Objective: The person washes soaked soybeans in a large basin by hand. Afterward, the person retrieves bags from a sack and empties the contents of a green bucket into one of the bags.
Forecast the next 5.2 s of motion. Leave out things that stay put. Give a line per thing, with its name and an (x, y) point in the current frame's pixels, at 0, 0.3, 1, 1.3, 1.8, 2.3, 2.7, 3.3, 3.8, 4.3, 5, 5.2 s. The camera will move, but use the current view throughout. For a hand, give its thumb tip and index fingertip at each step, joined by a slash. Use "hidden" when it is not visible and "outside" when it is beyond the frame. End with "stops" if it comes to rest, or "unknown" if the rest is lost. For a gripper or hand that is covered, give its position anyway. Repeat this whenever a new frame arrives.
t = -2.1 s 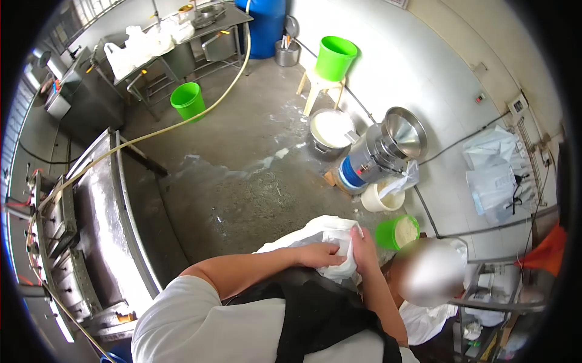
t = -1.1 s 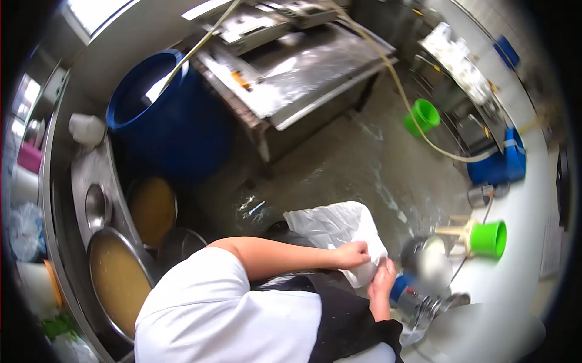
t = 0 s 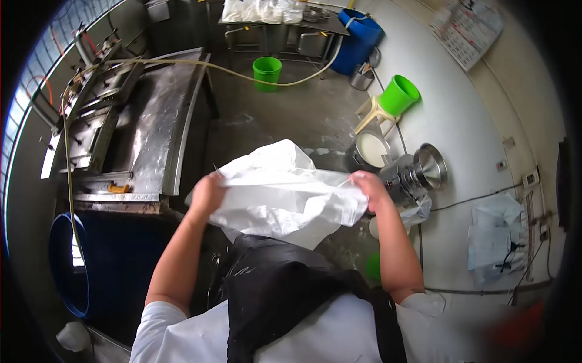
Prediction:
white woven sack: (282, 195) (301, 187) (301, 194) (285, 189) (302, 194) (273, 224) (292, 208) (261, 201) (266, 201) (329, 197) (382, 221) (374, 231)
left hand: (231, 186)/(225, 181) (270, 163)/(272, 165) (251, 158)/(254, 181) (268, 176)/(277, 175) (227, 162)/(242, 159) (260, 170)/(263, 191) (249, 194)/(248, 201) (243, 210)/(252, 205) (273, 200)/(291, 208) (295, 172)/(306, 189) (372, 203)/(374, 212) (388, 199)/(384, 211)
right hand: (351, 176)/(348, 178) (356, 190)/(364, 178) (326, 186)/(333, 187) (310, 183)/(302, 187) (382, 179)/(377, 182) (305, 229)/(302, 217) (339, 168)/(340, 170) (296, 180)/(293, 185) (295, 206)/(292, 170) (357, 193)/(366, 194) (393, 228)/(414, 205) (374, 247)/(372, 239)

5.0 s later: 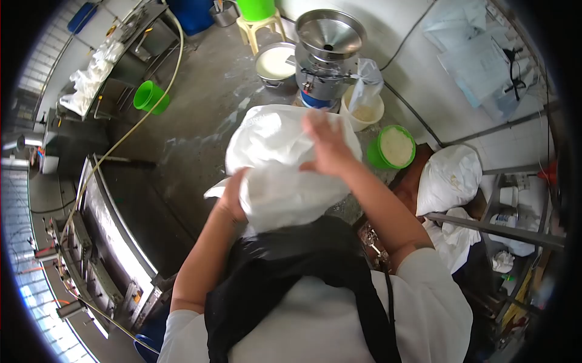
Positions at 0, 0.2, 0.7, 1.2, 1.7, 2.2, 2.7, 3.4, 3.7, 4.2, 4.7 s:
white woven sack: (282, 168) (271, 193) (297, 143) (300, 130) (297, 145) (296, 130) (320, 153) (317, 144) (303, 141) (308, 148) (295, 129)
green plastic bucket: (392, 148) (392, 148) (392, 148) (392, 148) (392, 148) (392, 148) (392, 155) (357, 165) (337, 162) (339, 170) (321, 160)
left hand: (247, 167)/(263, 169) (233, 168)/(257, 172) (264, 122)/(271, 140) (239, 95)/(248, 98) (259, 124)/(250, 117) (316, 101)/(303, 103) (338, 143)/(330, 146) (353, 138)/(343, 136) (330, 143)/(322, 144) (341, 155)/(333, 153) (307, 129)/(304, 130)
right hand: (304, 164)/(303, 117) (311, 190)/(307, 179) (323, 137)/(326, 138) (365, 126)/(352, 134) (333, 135)/(322, 153) (341, 136)/(335, 146) (389, 157)/(386, 162) (357, 163)/(365, 161) (355, 155)/(368, 153) (351, 164)/(351, 169) (358, 161)/(355, 163)

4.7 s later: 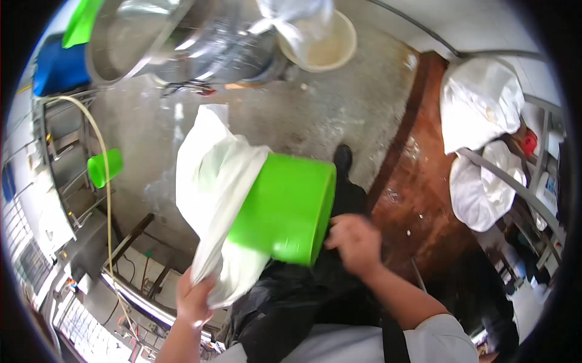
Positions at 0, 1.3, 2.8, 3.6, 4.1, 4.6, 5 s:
white woven sack: (216, 200) (215, 137) (280, 135) stops
green plastic bucket: (282, 209) (231, 184) (301, 163) (391, 79) (382, 98) stops
left hand: (212, 276)/(215, 253) (190, 171)/(197, 174) (239, 150)/(263, 149) (267, 40)/(256, 9) (268, 32)/(263, 4) (260, 28)/(257, 1) (251, 35)/(267, 15)
right hand: (335, 227)/(333, 219) (256, 159)/(242, 167) (336, 177)/(336, 161) (398, 104)/(398, 102) (374, 151)/(374, 153) (394, 297)/(391, 291) (370, 315)/(370, 309)

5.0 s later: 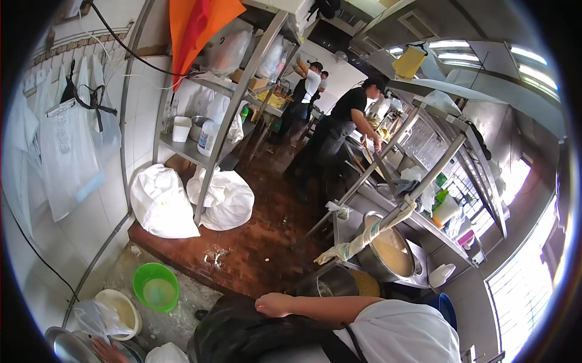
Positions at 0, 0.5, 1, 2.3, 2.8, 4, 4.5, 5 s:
right hand: (259, 308)/(260, 307) (237, 303)/(240, 301) (239, 303)/(241, 301) (234, 305)/(232, 303) (232, 310)/(230, 307) (231, 302)/(231, 301) (227, 308)/(227, 306) (223, 312)/(224, 310)

